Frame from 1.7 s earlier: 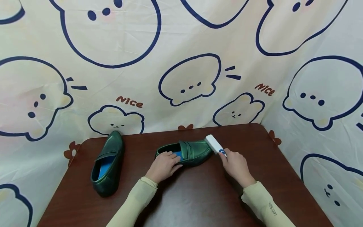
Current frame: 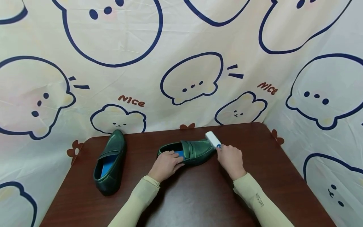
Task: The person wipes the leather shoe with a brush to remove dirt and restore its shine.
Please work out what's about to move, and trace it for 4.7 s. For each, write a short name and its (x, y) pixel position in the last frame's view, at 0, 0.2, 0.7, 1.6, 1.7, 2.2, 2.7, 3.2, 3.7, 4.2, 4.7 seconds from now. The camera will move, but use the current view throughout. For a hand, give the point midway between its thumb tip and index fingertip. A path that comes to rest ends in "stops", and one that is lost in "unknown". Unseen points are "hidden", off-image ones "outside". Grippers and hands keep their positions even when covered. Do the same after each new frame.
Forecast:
white and blue shoe brush: (215, 142) (218, 140) (205, 147) (218, 140) (216, 139) (201, 139) (217, 138) (207, 136) (222, 137) (201, 140) (221, 137)
left hand: (179, 164) (179, 164) (179, 164) (170, 157) stops
right hand: (215, 150) (219, 148) (207, 155) (220, 148) (218, 148) (202, 146) (218, 146) (208, 144) (221, 145) (203, 146) (222, 145)

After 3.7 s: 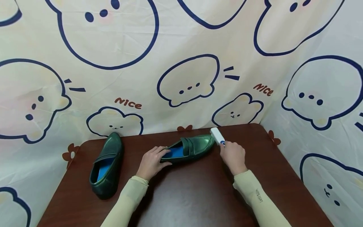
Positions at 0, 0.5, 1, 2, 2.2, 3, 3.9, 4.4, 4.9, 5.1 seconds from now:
green leather loafer: (185, 149) (186, 149) (185, 149) (190, 144) (188, 143) (188, 157) (188, 157) (185, 144) stops
white and blue shoe brush: (219, 138) (198, 141) (219, 138) (212, 134) (212, 138) (208, 142) (204, 142) (184, 149) (175, 156) (184, 150)
left hand: (168, 157) (168, 159) (168, 158) (169, 151) (168, 155) (155, 159) (171, 153) (163, 144) stops
right hand: (218, 146) (200, 148) (219, 146) (213, 144) (213, 146) (209, 149) (207, 150) (188, 157) (179, 163) (187, 158)

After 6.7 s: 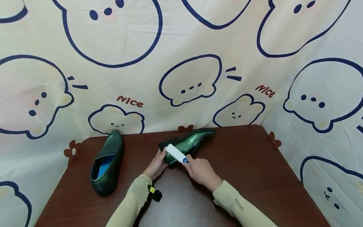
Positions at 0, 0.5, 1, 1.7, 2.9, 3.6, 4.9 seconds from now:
white and blue shoe brush: (178, 155) (194, 145) (187, 150) (195, 143) (190, 149) (204, 140) (196, 141)
right hand: (182, 163) (196, 154) (190, 158) (197, 151) (193, 156) (204, 146) (199, 148)

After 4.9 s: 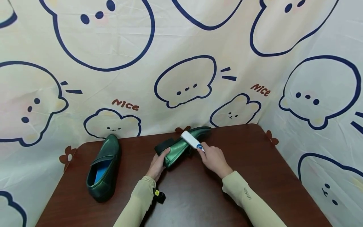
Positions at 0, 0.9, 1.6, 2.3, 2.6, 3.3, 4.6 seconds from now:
white and blue shoe brush: (193, 142) (192, 141) (204, 135) (213, 133) (210, 132) (213, 131) (213, 131)
right hand: (197, 149) (194, 149) (203, 143) (212, 140) stops

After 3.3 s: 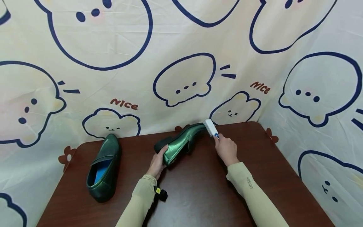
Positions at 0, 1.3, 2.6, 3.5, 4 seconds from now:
white and blue shoe brush: (213, 130) (213, 129) (201, 126) (204, 126) (194, 128)
right hand: (212, 137) (212, 137) (202, 135) (204, 134) (197, 136)

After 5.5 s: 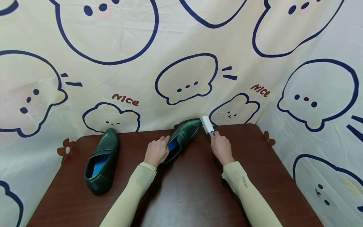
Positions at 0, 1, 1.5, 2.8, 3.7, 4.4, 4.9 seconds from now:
green leather loafer: (180, 138) (182, 139) (188, 148) (199, 151) stops
white and blue shoe brush: (209, 127) (225, 128) (234, 132) (234, 138) stops
left hand: (164, 140) (165, 143) (175, 152) (191, 153) (170, 158) (100, 172) (99, 173)
right hand: (209, 136) (225, 138) (235, 141) (235, 146) stops

